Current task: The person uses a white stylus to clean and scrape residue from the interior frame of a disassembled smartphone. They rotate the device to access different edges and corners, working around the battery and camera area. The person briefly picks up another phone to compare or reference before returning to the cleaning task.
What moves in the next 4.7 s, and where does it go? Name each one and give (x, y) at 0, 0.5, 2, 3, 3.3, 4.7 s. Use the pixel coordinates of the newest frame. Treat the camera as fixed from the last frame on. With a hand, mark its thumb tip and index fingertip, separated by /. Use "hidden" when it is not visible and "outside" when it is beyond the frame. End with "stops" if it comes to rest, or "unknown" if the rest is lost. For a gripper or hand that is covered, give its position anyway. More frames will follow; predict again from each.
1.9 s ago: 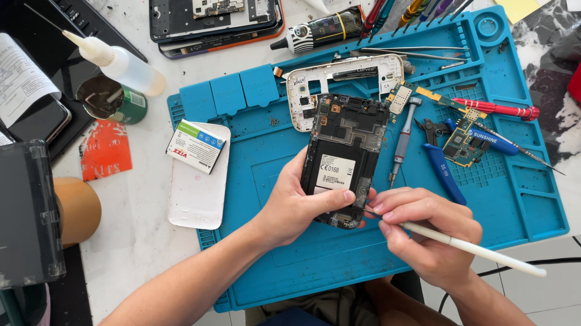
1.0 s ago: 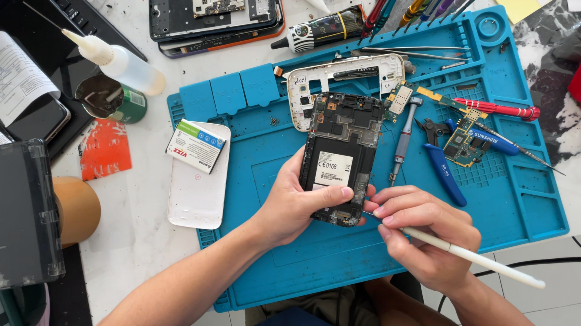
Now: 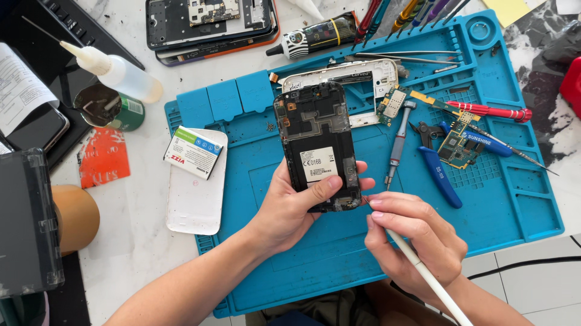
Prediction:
white stylus scraper tool: (421, 269) (416, 271) (400, 269) stops

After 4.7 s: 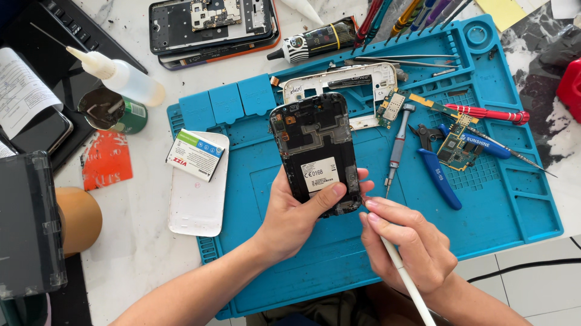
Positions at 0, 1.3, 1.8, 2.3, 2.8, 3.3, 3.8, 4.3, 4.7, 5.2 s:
black disassembled smartphone frame: (317, 155) (327, 160) (327, 160) (326, 160) (324, 159) (323, 158) (321, 156) (323, 157) (321, 155) (313, 148)
white stylus scraper tool: (401, 270) (441, 272) (442, 272) (442, 270) (438, 273) (439, 267) (436, 270) (434, 268) (428, 269) (433, 260)
left hand: (342, 188)/(343, 157) (343, 192)/(344, 163) (343, 191)/(342, 162) (342, 191)/(341, 161) (342, 188)/(340, 162) (341, 186)/(340, 160) (340, 184)/(338, 159) (340, 186)/(338, 157) (338, 183)/(338, 159) (329, 172)/(337, 148)
right hand: (363, 217)/(370, 220) (372, 228)/(384, 231) (372, 232)/(385, 236) (376, 231)/(389, 234) (369, 234)/(382, 238) (371, 231)/(384, 235) (369, 233)/(381, 235) (368, 229)/(378, 233) (363, 232)/(374, 234) (371, 228)/(381, 225)

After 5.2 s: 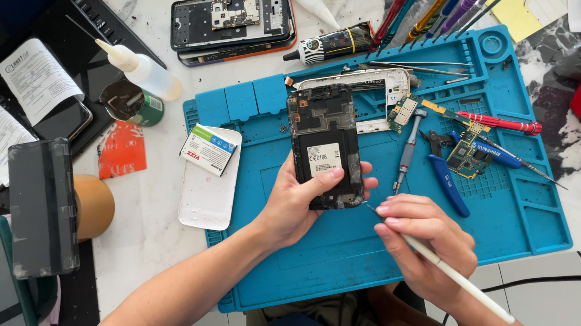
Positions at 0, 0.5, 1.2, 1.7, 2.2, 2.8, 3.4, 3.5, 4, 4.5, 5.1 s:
black disassembled smartphone frame: (326, 147) (336, 152) (355, 175) (353, 167) (351, 164) (338, 170) (332, 165) (332, 166) (327, 164) stops
white stylus scraper tool: (439, 263) (442, 263) (414, 251) (425, 244) (470, 241) (504, 240) (466, 227) (465, 230) (442, 254) (426, 262) (426, 264)
left hand: (341, 171)/(349, 148) (328, 171)/(363, 144) (310, 151)/(383, 176) (316, 144)/(386, 170) (316, 144)/(388, 168) (351, 203)/(365, 147) (352, 199)/(354, 143) (354, 200)/(354, 144) (347, 191)/(349, 147) (344, 188)/(345, 147) (344, 187)/(347, 149)
right hand: (378, 228)/(389, 225) (384, 248)/(396, 224) (351, 244)/(383, 208) (375, 219)/(388, 186) (435, 201)/(430, 167) (460, 228)/(434, 194) (381, 225)/(386, 221) (377, 224)/(382, 220) (369, 230)/(376, 228) (360, 231)/(372, 229) (362, 234)/(373, 230)

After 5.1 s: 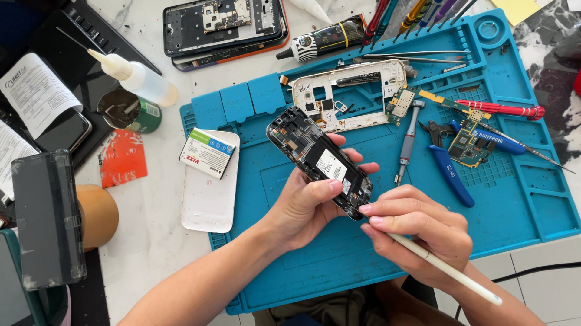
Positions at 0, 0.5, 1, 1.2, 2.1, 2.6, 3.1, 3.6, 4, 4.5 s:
left hand: (342, 184)/(343, 145) (341, 180)/(344, 142) (340, 180)/(344, 142) (340, 180)/(343, 143) (343, 186)/(330, 140) (347, 190)/(335, 140) (347, 189)/(336, 138) (344, 184)/(334, 135) (345, 187)/(334, 132) (342, 186)/(340, 139)

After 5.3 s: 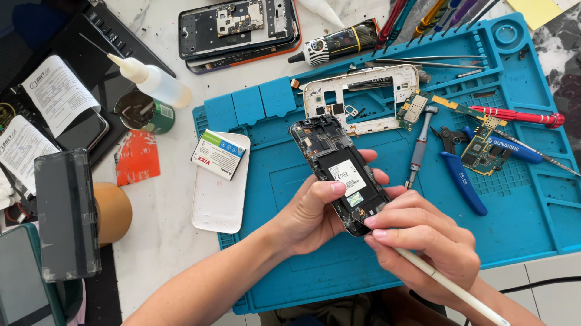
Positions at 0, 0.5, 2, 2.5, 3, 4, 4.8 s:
black disassembled smartphone frame: (341, 175) (345, 178) (333, 170) (324, 161) (326, 160) (320, 162) (355, 183)
white stylus scraper tool: (435, 274) (431, 279) (422, 275) (430, 268) (435, 264) (438, 260) (446, 272)
left hand: (349, 186)/(374, 158) (348, 184)/(379, 164) (351, 184)/(365, 152) (350, 180)/(352, 137) (350, 183)/(354, 139) (350, 187)/(347, 139) (358, 187)/(373, 210)
right hand: (370, 240)/(377, 239) (364, 244)/(373, 241) (361, 236)/(371, 236) (364, 226)/(374, 227) (363, 229)/(373, 229) (367, 230)/(377, 230) (358, 256)/(361, 248)

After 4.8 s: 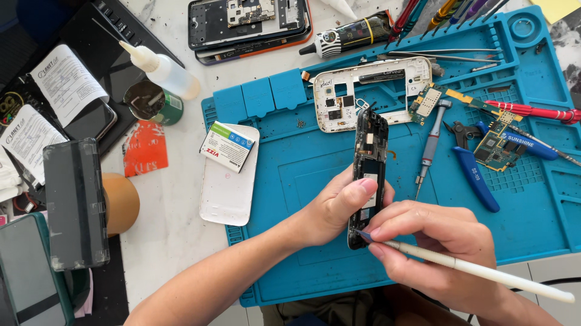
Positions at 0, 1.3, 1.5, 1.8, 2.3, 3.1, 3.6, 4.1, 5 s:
white stylus scraper tool: (464, 266) (462, 270) (463, 270) (457, 266) (462, 272) (469, 271) (472, 273) (470, 276) (478, 273)
left hand: (373, 180)/(386, 204) (371, 182)/(384, 202) (371, 183)/(383, 201) (368, 180)/(381, 203) (363, 179)/(378, 201) (366, 174)/(380, 196) (368, 173)/(386, 190) (374, 175)/(397, 174) (375, 175)/(393, 181)
right hand: (372, 249)/(375, 241) (374, 244)/(374, 239) (375, 246)/(376, 241) (371, 236)/(372, 231) (372, 233)/(373, 229) (372, 240)/(376, 237) (376, 239)/(378, 236) (378, 240)/(381, 240) (380, 232)/(380, 232)

